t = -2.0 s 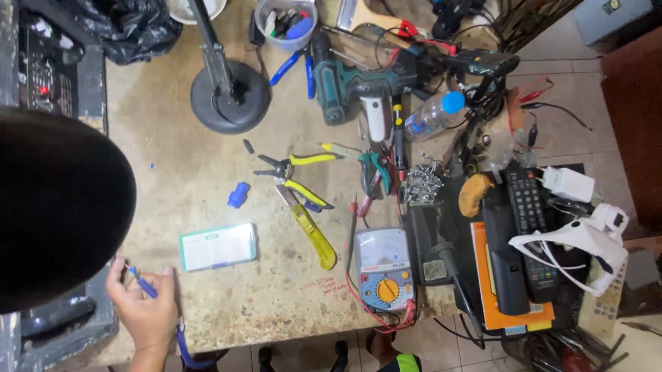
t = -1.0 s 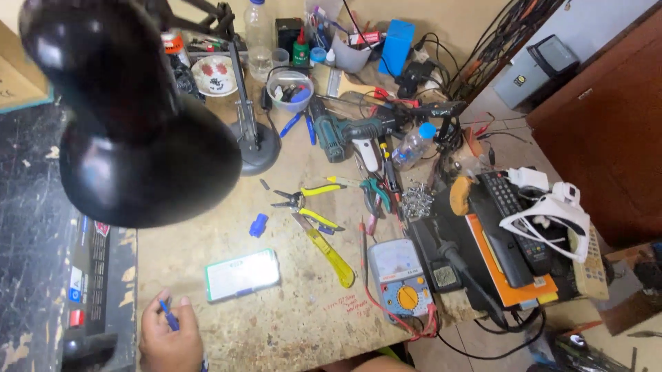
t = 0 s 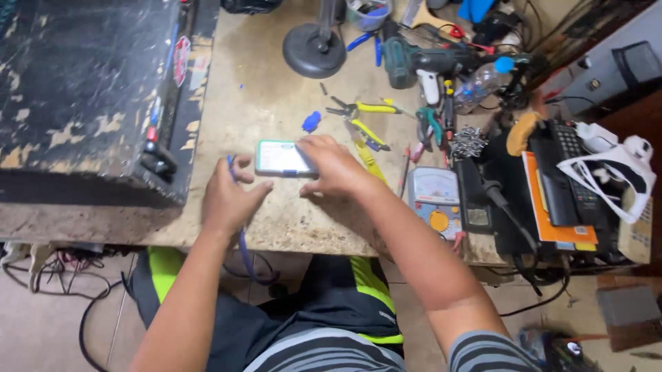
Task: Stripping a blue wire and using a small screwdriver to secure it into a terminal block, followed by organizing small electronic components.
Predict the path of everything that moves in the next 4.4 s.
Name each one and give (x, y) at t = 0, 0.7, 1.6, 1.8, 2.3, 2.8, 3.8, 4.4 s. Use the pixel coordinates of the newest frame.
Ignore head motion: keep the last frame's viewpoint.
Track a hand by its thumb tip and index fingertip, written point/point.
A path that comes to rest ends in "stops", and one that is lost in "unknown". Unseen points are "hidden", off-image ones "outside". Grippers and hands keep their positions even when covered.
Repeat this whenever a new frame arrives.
left hand: (271, 187)/(245, 162) (265, 180)/(238, 176) (268, 174)/(238, 172) (269, 176)/(238, 172) (272, 179)/(243, 172) (275, 169)/(242, 172) (275, 182)/(247, 173) (270, 164)/(241, 168)
right hand: (303, 196)/(295, 145) (293, 187)/(283, 166) (295, 179)/(282, 158) (292, 183)/(280, 161) (296, 130)/(296, 126) (286, 165)/(287, 142) (304, 130)/(299, 111) (288, 112)/(290, 98)

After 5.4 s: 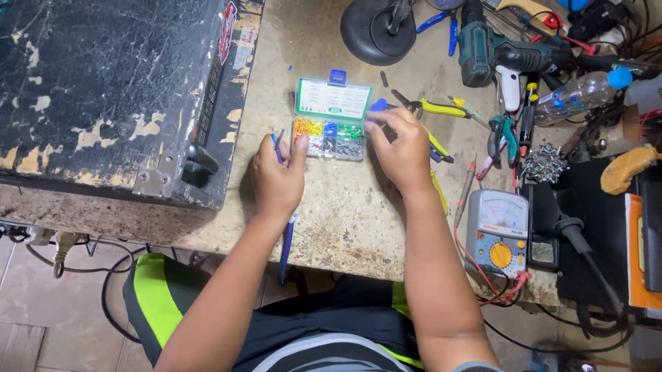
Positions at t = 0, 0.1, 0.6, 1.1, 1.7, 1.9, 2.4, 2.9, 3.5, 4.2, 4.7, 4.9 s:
blue cable with stripped ends: (289, 231) (293, 222) (309, 172) (295, 178) (295, 181) (296, 180) (293, 176) (297, 188) (299, 190) stops
left hand: (307, 139)/(286, 159) (299, 127)/(294, 152) (286, 74)/(311, 76) (292, 68)/(311, 54) (311, 72)/(310, 61) (316, 74)/(314, 66) (329, 83)/(326, 74) (346, 97)/(348, 97) (350, 101)/(353, 103) (353, 105)/(355, 109) stops
right hand: (367, 124)/(366, 114) (359, 136)/(358, 129) (351, 144)/(348, 137) (350, 141)/(347, 131) (338, 138)/(336, 128) (328, 141)/(327, 130) (330, 136)/(330, 135) (373, 114)/(378, 102) (369, 115)/(381, 101) (363, 119)/(370, 109) stops

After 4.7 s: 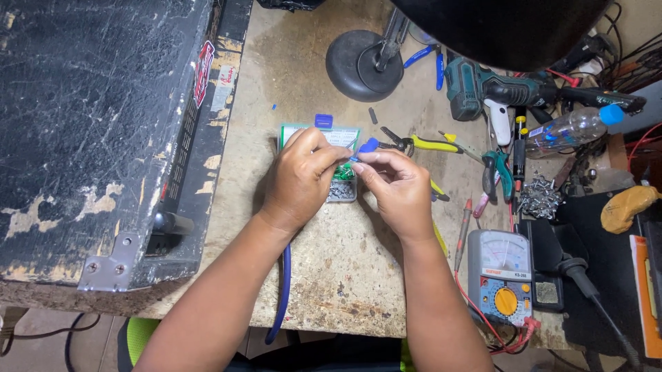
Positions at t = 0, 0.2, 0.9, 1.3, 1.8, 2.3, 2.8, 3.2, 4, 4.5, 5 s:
blue cable with stripped ends: (287, 252) (286, 252) (287, 246) (279, 250) (303, 236) (306, 241) (305, 236) (310, 238) (303, 236) (296, 242) (296, 243)
small dark wire ferrule: (356, 158) (355, 159) (353, 156) (347, 158) hidden hidden hidden hidden hidden (358, 160) (375, 151)
left hand: (343, 153)/(349, 158) (343, 153)/(348, 159) (345, 154)/(349, 151) (337, 156)/(340, 152) (344, 143)/(349, 143) (345, 143)/(353, 144) (352, 156)/(351, 140) (354, 163)/(354, 148) (353, 163)/(354, 155) (349, 162)/(349, 151) (338, 156)/(343, 143)
right hand: (355, 164)/(362, 154) (355, 164)/(361, 157) (358, 160)/(360, 150) (352, 159)/(354, 150) (357, 147)/(359, 146) (360, 149)/(363, 145) (352, 161)/(365, 142) (355, 166)/(362, 145) (350, 166)/(352, 157) (367, 162)/(365, 154) (380, 152)/(367, 154)

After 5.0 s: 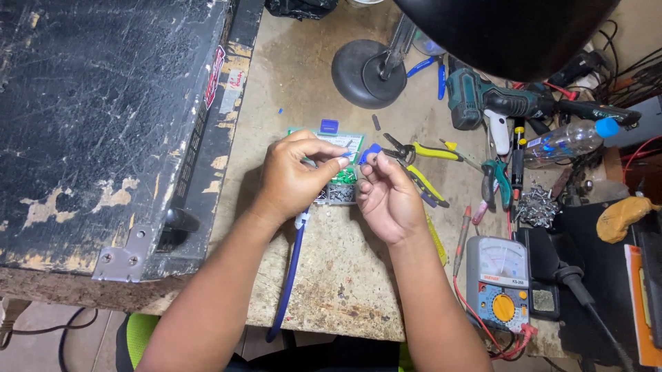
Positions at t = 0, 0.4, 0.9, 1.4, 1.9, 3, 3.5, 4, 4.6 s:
blue cable with stripped ends: (298, 243) (297, 244) (296, 244) (295, 246) (296, 246) (295, 245) (295, 245) (295, 246) (277, 234)
small dark wire ferrule: (376, 156) (373, 155) (374, 157) (368, 162) (366, 163) (364, 163) (365, 163) (365, 164) hidden
left hand: (342, 160)/(346, 147) (348, 161)/(351, 154) (347, 161)/(351, 156) (345, 162)/(350, 157) (346, 161)/(351, 159) (346, 162)/(350, 158) (346, 162)/(350, 159) (346, 163)/(350, 159) (286, 115)/(281, 109)
right hand: (381, 157)/(369, 158) (384, 156)/(378, 152) (382, 155)/(377, 153) (372, 164)/(377, 147) (369, 165)/(375, 149) (368, 165)/(372, 150) (368, 165)/(372, 151) (367, 166)/(372, 152) (343, 186)/(340, 175)

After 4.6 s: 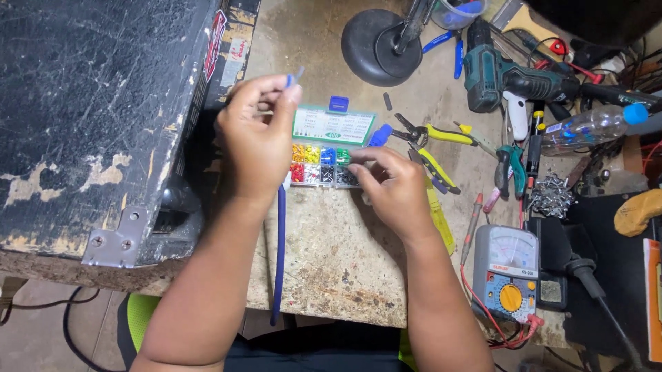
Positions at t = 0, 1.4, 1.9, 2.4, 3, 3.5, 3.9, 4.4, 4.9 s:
blue cable with stripped ends: (281, 217) (281, 215) (279, 215) (281, 217) (282, 219) (288, 222) (292, 222) (292, 226) (292, 229)
small blue wire ferrule: hidden hidden hidden hidden hidden (360, 142) (381, 130) (371, 132) (365, 135)
left hand: (294, 88)/(289, 82) (286, 78)/(281, 79) (284, 80)/(281, 78) (284, 80)/(280, 78) (305, 91)/(302, 89) (333, 111)/(326, 104) (345, 126)/(347, 117) (349, 134)/(353, 128) (349, 136)/(353, 131)
right hand: (352, 168)/(349, 156) (340, 184)/(319, 168) (368, 151)/(368, 141) (329, 151)/(322, 146) (345, 131)/(342, 131) (365, 132)/(361, 129) (391, 127)/(383, 120) (383, 129)/(375, 124) (376, 132)/(371, 126)

